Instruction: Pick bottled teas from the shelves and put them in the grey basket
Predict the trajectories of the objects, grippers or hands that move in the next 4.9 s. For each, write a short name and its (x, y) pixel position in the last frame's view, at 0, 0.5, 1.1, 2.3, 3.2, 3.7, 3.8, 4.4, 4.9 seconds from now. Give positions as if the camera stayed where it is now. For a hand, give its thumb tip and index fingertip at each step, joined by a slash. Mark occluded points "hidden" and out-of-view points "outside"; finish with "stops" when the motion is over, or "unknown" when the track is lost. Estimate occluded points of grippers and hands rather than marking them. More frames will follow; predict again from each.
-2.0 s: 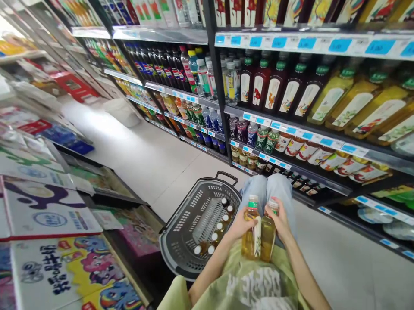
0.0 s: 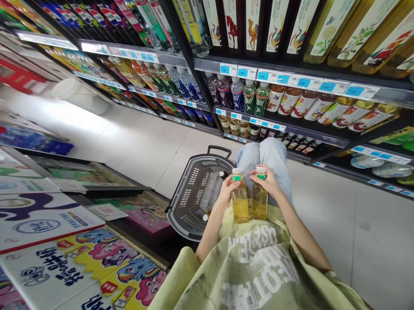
yellow tea bottle: (240, 199) (233, 198) (209, 186) (212, 203) (219, 187) (224, 179) stops
yellow tea bottle: (259, 195) (259, 195) (259, 195) (255, 189) (255, 183) (258, 187) (258, 189) (256, 192) (256, 191)
left hand: (241, 183)/(240, 178) (224, 178)/(231, 177) (208, 176)/(201, 179) (215, 195)/(212, 193) (222, 184)/(221, 181) (240, 177)/(241, 175) (255, 182)/(253, 174) (254, 187)/(252, 173) (254, 180)/(253, 173)
right hand: (250, 176)/(257, 168) (251, 175)/(257, 168) (251, 174)/(257, 169) (248, 174)/(253, 170) (249, 171)/(254, 169) (257, 168)/(255, 166) (258, 168)/(258, 166) (254, 168)/(252, 165) (253, 167)/(251, 165)

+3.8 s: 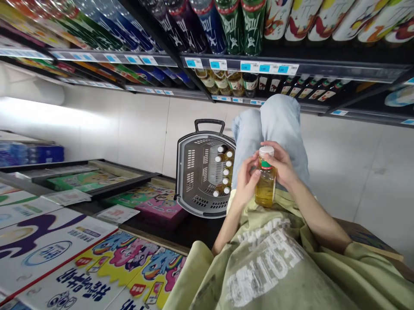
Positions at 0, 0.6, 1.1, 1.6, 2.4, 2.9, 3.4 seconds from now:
yellow tea bottle: (265, 179) (262, 179) (262, 178) (261, 180) (251, 183) (244, 184) (210, 179)
left hand: (259, 169)/(256, 157) (259, 173)/(254, 151) (258, 165)/(255, 151) (261, 172)/(255, 153) (236, 163)/(243, 159) (222, 169)/(221, 171) (182, 178)/(182, 185)
right hand: (262, 155)/(261, 145) (256, 152)/(252, 145) (255, 152)/(251, 145) (252, 154)/(251, 147) (247, 160)/(247, 155) (243, 167)/(242, 166) (244, 167)/(242, 166)

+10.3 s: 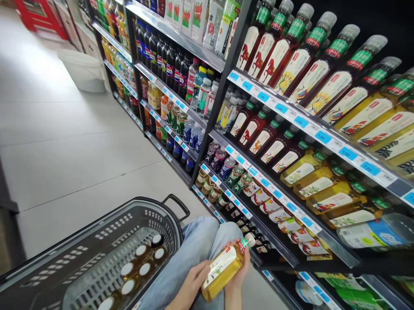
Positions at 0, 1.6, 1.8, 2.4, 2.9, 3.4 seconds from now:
yellow tea bottle: (226, 268) (220, 266) (220, 267) (223, 266) (221, 269) (202, 283)
left hand: (213, 269)/(216, 264) (206, 256)/(213, 267) (206, 257)/(214, 269) (216, 290)/(215, 260) (208, 299)/(214, 256) (214, 267)/(211, 244)
right hand: (246, 246)/(237, 243) (241, 244)/(236, 241) (241, 244)/(236, 242) (243, 246)/(233, 241) (234, 246)/(232, 243) (200, 275)/(204, 253)

